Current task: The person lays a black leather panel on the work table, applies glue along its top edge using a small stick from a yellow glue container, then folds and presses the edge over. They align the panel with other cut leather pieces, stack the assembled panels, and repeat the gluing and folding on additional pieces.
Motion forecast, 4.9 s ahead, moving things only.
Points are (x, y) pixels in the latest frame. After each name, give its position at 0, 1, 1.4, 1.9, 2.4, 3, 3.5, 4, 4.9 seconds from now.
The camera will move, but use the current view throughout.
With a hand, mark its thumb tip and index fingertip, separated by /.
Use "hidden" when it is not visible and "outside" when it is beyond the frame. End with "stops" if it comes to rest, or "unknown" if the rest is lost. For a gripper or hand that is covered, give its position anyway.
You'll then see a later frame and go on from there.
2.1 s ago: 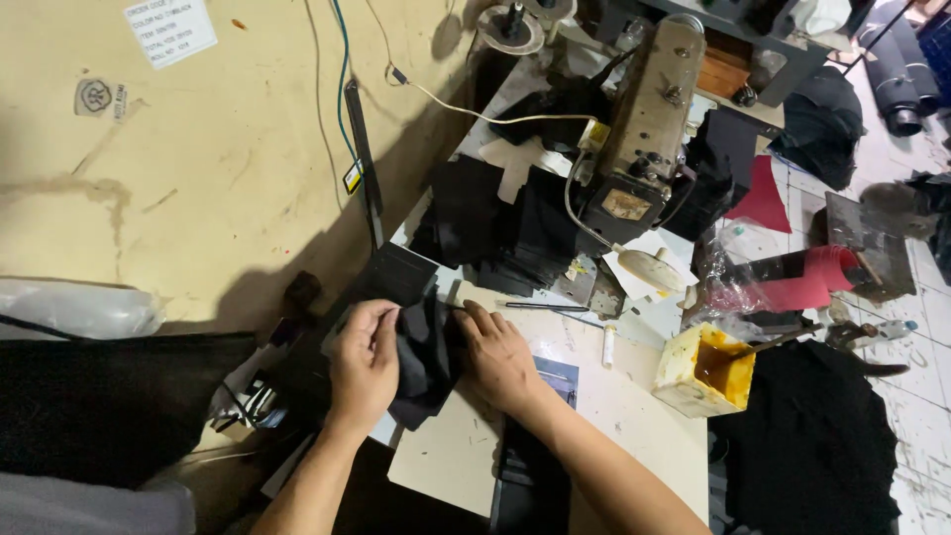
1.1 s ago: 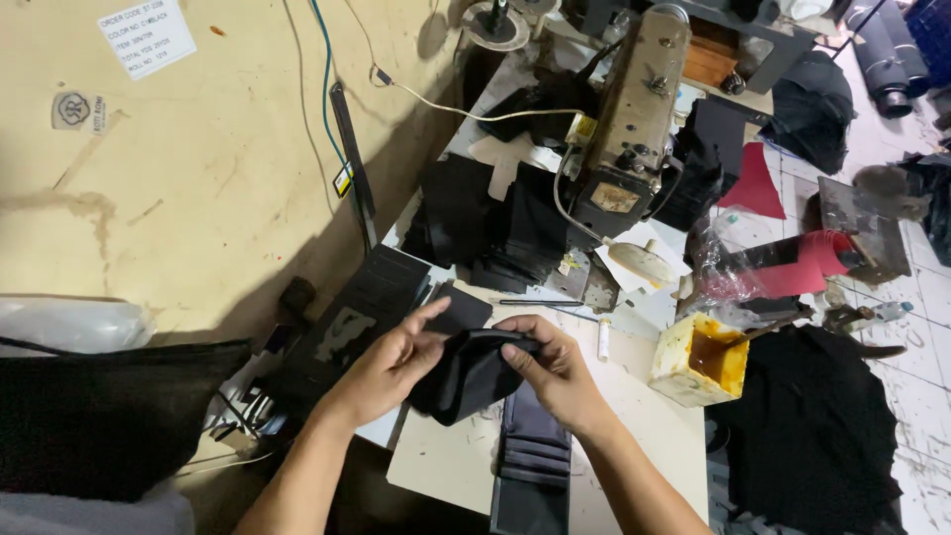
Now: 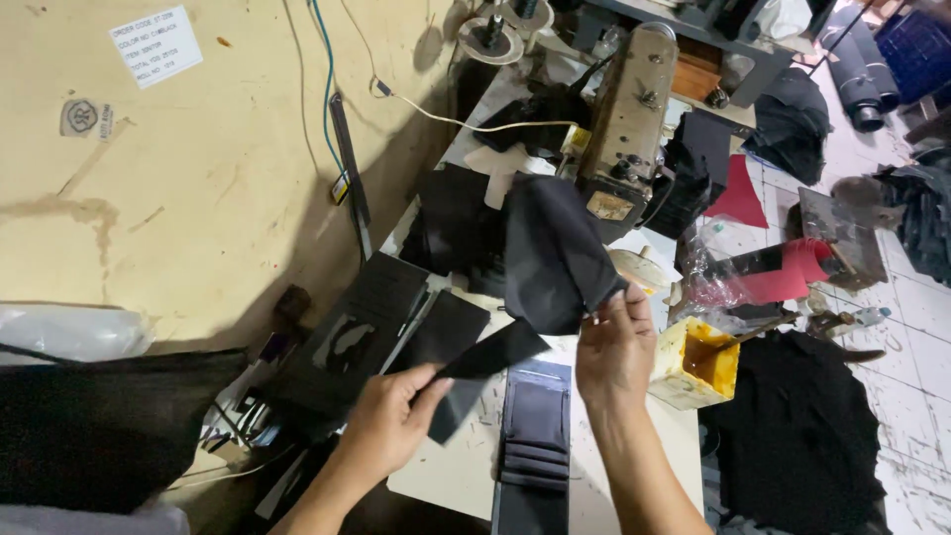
black rectangular lining piece: (487, 354) (552, 387) (543, 400) (592, 426) (557, 486) (541, 439) (539, 434) stops
bunch of black lining sheets: (553, 256) (445, 352) stops
left hand: (444, 389)/(449, 379) (537, 397)/(555, 366) (539, 409)/(547, 394) (609, 524)/(587, 421) (537, 457)/(541, 464) (522, 390)/(507, 402) (522, 389)/(506, 399) (520, 389)/(504, 400) (536, 407)/(522, 369)
right hand: (615, 292)/(615, 283) (644, 379)/(660, 344) (596, 392)/(587, 378) (580, 476)/(587, 464) (586, 467)/(609, 446) (568, 398)/(593, 366) (565, 393)/(585, 360) (561, 390)/(586, 350) (562, 389)/(587, 346)

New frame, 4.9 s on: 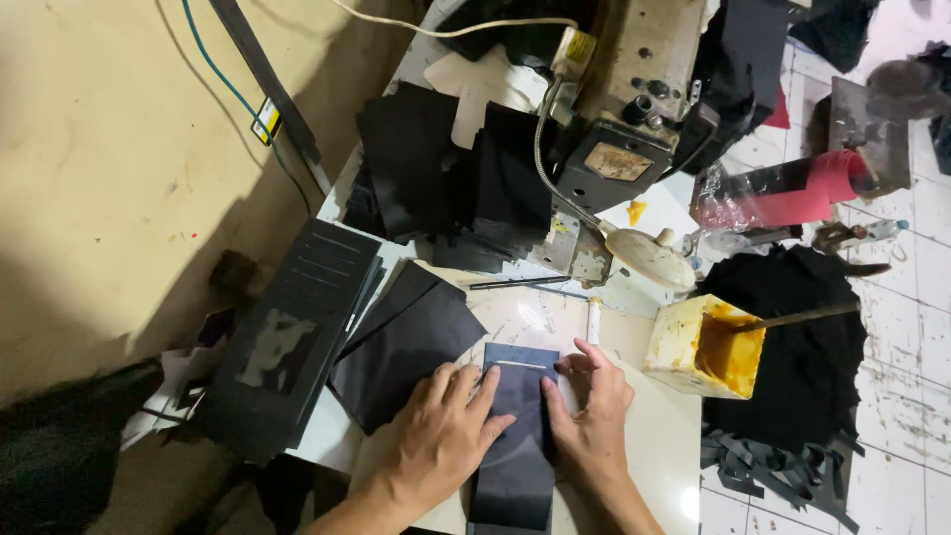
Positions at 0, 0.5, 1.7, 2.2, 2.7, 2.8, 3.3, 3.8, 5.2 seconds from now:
black rectangular lining piece: (516, 444) (516, 461) (511, 468) (510, 459) stops
black leather wallet panel with card slots: (516, 444) (516, 467) (512, 477) (511, 468) stops
left hand: (512, 418)/(496, 371) (501, 411)/(498, 376) (475, 408)/(490, 381) (469, 401)/(486, 369) (470, 404)/(489, 370) (470, 403)/(488, 370) stops
right hand: (544, 386)/(577, 339) (505, 375)/(547, 316) (478, 412)/(523, 341) (506, 384)/(539, 328) (509, 384)/(540, 331) (509, 384)/(539, 331) (508, 383)/(538, 334) (515, 383)/(544, 334) (520, 376)/(551, 329)

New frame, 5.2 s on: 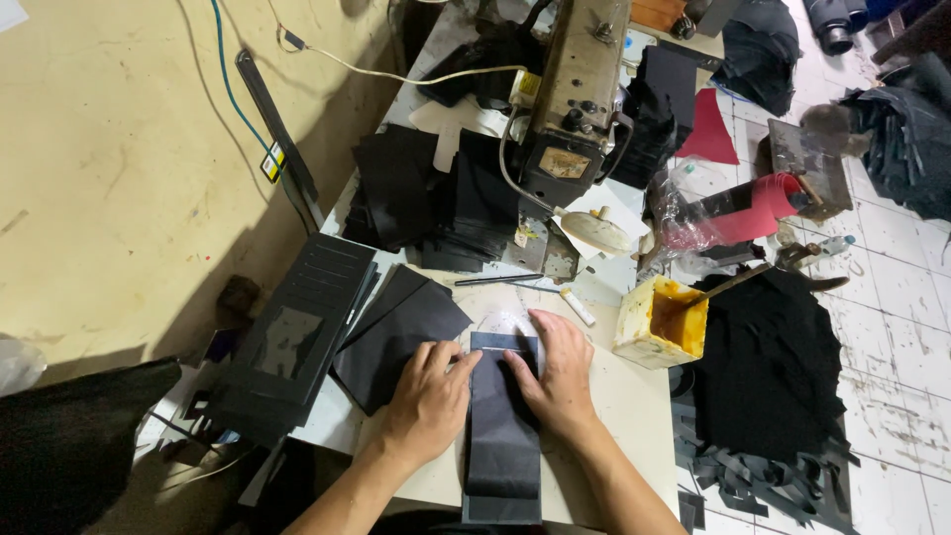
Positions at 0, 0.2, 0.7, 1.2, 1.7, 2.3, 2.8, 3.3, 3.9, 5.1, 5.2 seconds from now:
right hand: (506, 354)/(529, 310) (505, 355)/(530, 311) (507, 358)/(527, 314) (507, 358)/(526, 314) (507, 358)/(526, 314) (506, 358)/(525, 315) (506, 359)/(524, 316) (506, 360)/(520, 324) (520, 351)/(548, 306) (533, 349)/(553, 300) (526, 346)/(544, 296)

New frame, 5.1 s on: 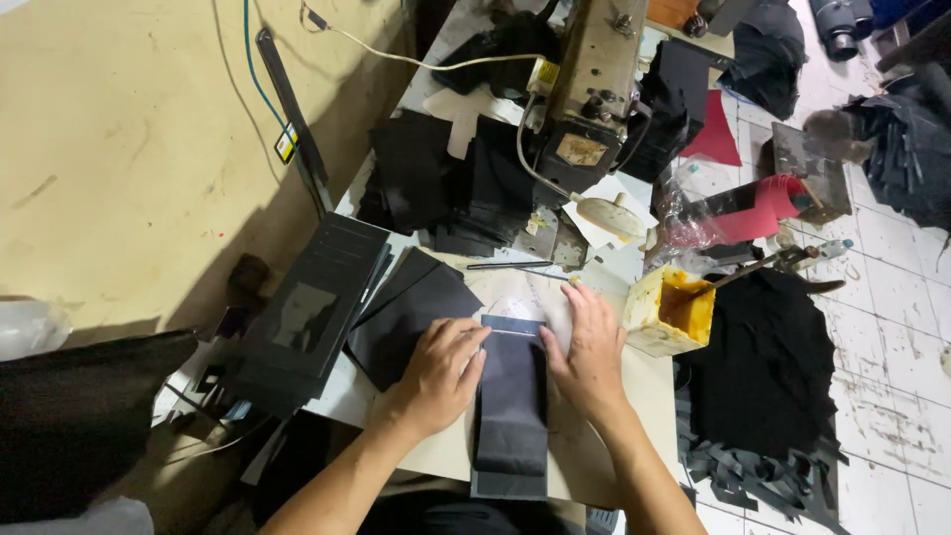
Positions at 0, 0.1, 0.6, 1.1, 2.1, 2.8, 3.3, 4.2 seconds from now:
black rectangular lining piece: (513, 404) (514, 402) (509, 395) (509, 397) (519, 425) (505, 406) (516, 420) (459, 400)
black leather wallet panel with card slots: (513, 407) (514, 405) (509, 398) (509, 401) (518, 428) (505, 408) (516, 420) (454, 399)
small white glue stick: (582, 285) (582, 285) (582, 285) (582, 285) (582, 285) (582, 287) (633, 307) (710, 308)
left hand: (484, 351)/(495, 330) (480, 343)/(487, 317) (469, 338)/(471, 314) (460, 329)/(460, 313) (426, 327)/(425, 300) (494, 346)/(476, 312) (493, 383)/(490, 318) (478, 416)/(492, 355)
right hand: (540, 332)/(562, 285) (535, 328)/(555, 279) (503, 424)/(520, 360) (510, 425)/(511, 383) (480, 356)/(488, 288) (586, 310)/(588, 296) (637, 317)/(636, 305) (715, 315)/(717, 298)

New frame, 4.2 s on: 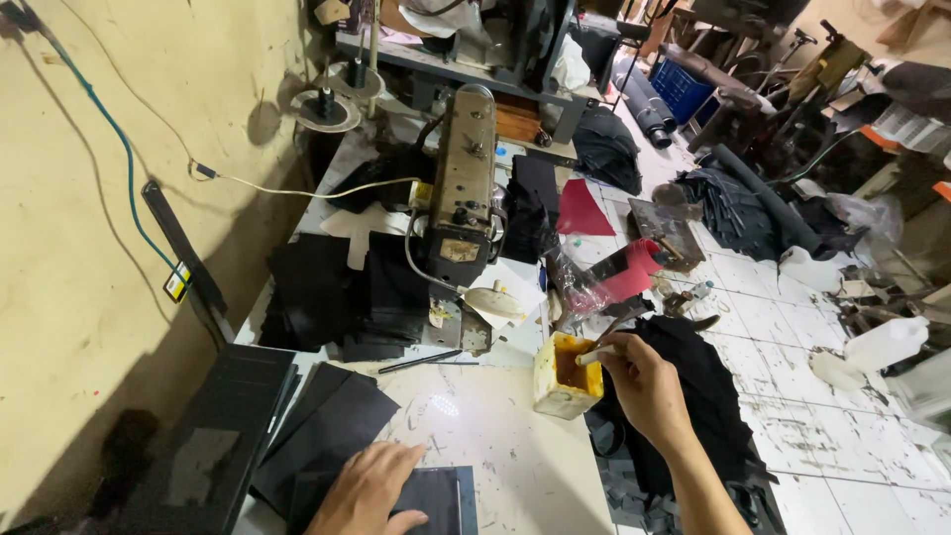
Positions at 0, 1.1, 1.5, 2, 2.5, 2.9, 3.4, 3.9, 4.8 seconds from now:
black rectangular lining piece: (398, 505) (396, 505) (388, 492) (393, 485) (394, 483) (392, 482) (405, 486) (455, 486) (435, 487)
black leather wallet panel with card slots: (392, 505) (392, 511) (392, 497) (396, 493) (396, 491) (394, 489) (407, 495) (453, 493) (444, 499)
small white glue stick: (596, 355) (589, 360) (501, 429) (476, 427) (482, 462) (489, 490) (544, 455) (584, 348) (483, 404)
left hand: (421, 518)/(423, 447) (422, 481)/(419, 457) (436, 476)/(427, 435) (441, 482)/(430, 445) (440, 477)/(428, 443) (440, 473)/(425, 440) (432, 471)/(424, 431) (428, 454)/(409, 407) (434, 457)/(421, 399)
right hand: (604, 361)/(603, 345) (599, 357)/(597, 346) (509, 434)/(501, 415) (479, 428)/(472, 414) (485, 468)/(478, 449) (492, 497)/(484, 483) (558, 464)/(547, 445) (589, 348)/(582, 338) (488, 403)/(483, 393)

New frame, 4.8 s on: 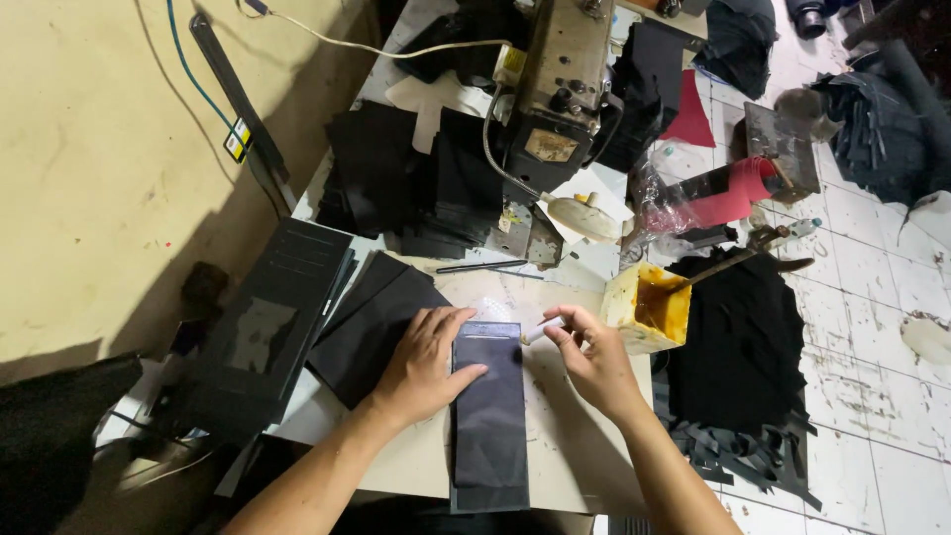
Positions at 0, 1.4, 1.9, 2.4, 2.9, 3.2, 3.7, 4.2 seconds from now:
black leather wallet panel with card slots: (489, 416) (484, 421) (482, 423) (483, 423) (492, 433) (486, 448) stops
small white glue stick: (541, 330) (481, 340) (472, 348) (551, 343) (552, 295) stops
left hand: (481, 371)/(477, 312) (452, 323)/(449, 288) (457, 326)/(453, 287) (448, 329)/(449, 299) (477, 486)/(492, 447) (489, 470)/(490, 455) (467, 406)/(477, 408) (462, 389)/(447, 404)
right hand: (547, 330)/(543, 318) (486, 348)/(482, 333) (474, 352)/(471, 344) (556, 371)/(553, 345) (552, 329)/(545, 297) (552, 340)/(552, 306) (520, 411)/(527, 362) (512, 395)/(531, 345)

